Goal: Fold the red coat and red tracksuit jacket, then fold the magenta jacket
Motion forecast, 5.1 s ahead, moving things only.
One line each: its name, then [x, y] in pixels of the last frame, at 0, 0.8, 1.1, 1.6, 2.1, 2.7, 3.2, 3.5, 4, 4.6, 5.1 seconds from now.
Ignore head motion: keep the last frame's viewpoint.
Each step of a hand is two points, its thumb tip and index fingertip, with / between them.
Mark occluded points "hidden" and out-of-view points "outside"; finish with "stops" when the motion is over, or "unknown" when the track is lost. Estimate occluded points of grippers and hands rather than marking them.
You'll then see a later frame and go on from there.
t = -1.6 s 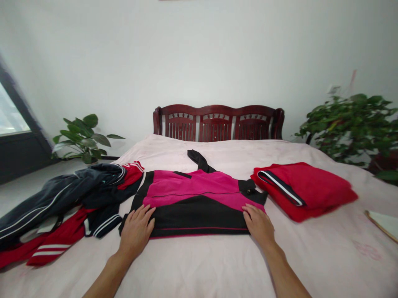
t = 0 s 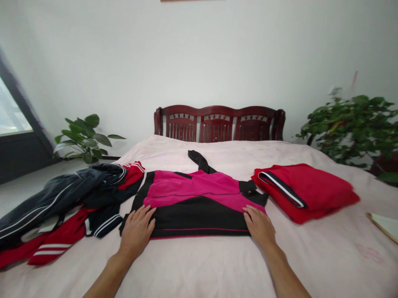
right hand: [247, 212]/[243, 208] [247, 213]/[242, 209] [247, 213]/[243, 209] [247, 212]/[243, 209] [247, 213]/[243, 209] [247, 213]/[243, 208] [247, 212]/[243, 208] [247, 212]/[243, 209] [218, 222]/[213, 209] [222, 220]/[223, 206] [238, 214]/[241, 205]

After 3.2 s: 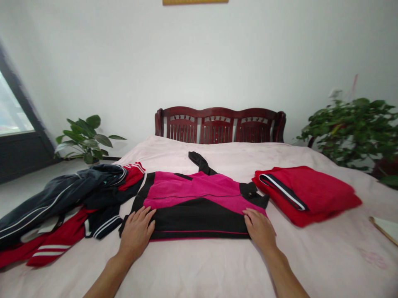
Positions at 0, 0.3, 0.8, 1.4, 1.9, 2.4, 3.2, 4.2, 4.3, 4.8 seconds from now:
left hand: [153, 220]/[156, 210] [153, 220]/[156, 210] [153, 220]/[156, 210] [153, 220]/[156, 210] [153, 221]/[156, 210] [153, 222]/[157, 211] [164, 198]/[166, 190] [153, 176]/[153, 169] [153, 178]/[153, 171] [142, 184]/[146, 182]
right hand: [247, 215]/[243, 211] [247, 215]/[243, 211] [219, 224]/[214, 211] [222, 223]/[223, 208] [238, 216]/[241, 207] [239, 216]/[240, 208] [219, 174]/[219, 173] [216, 177]/[218, 176] [216, 178]/[217, 176] [223, 173]/[221, 172]

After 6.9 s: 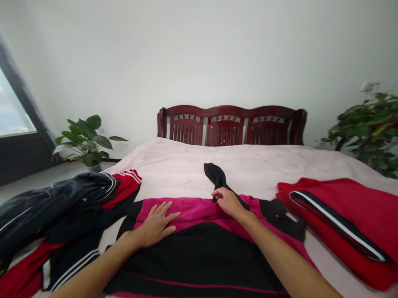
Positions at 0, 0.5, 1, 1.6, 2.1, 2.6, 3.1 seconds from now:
left hand: [174, 224]/[180, 212] [174, 220]/[179, 212] [191, 207]/[192, 196] unknown
right hand: [221, 200]/[213, 195] [219, 184]/[215, 181] [235, 225]/[223, 223] [237, 191]/[235, 198] [246, 209]/[237, 205] [245, 210]/[238, 210] [234, 192]/[236, 199]

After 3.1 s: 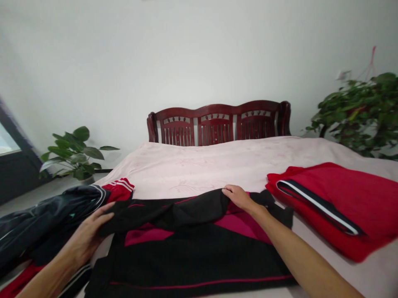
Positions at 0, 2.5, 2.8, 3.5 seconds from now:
left hand: [115, 215]/[115, 201] [78, 131]/[85, 122] unknown
right hand: [224, 188]/[227, 194] [219, 194]/[220, 197] [233, 184]/[234, 191] [232, 189]/[233, 195]

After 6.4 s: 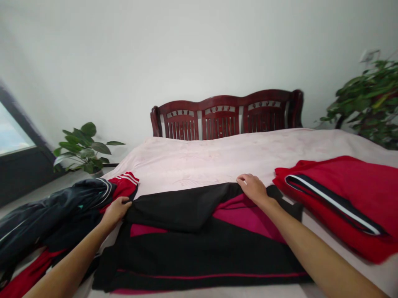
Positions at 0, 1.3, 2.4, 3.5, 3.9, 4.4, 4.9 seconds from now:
magenta and black jacket: [203, 232] [203, 231] [206, 231] [203, 229] [205, 231] [202, 231] [209, 226]
left hand: [132, 200]/[130, 198] [156, 207]/[157, 196] [149, 253]/[157, 234] [204, 214]/[206, 205] [146, 227]/[148, 221] [149, 227]/[150, 213] [157, 227]/[159, 211]
right hand: [237, 180]/[237, 182] [214, 202]/[211, 189] [234, 229]/[236, 231] [243, 189]/[233, 180] [219, 224]/[225, 224] [225, 217]/[224, 211] [203, 216]/[206, 201]

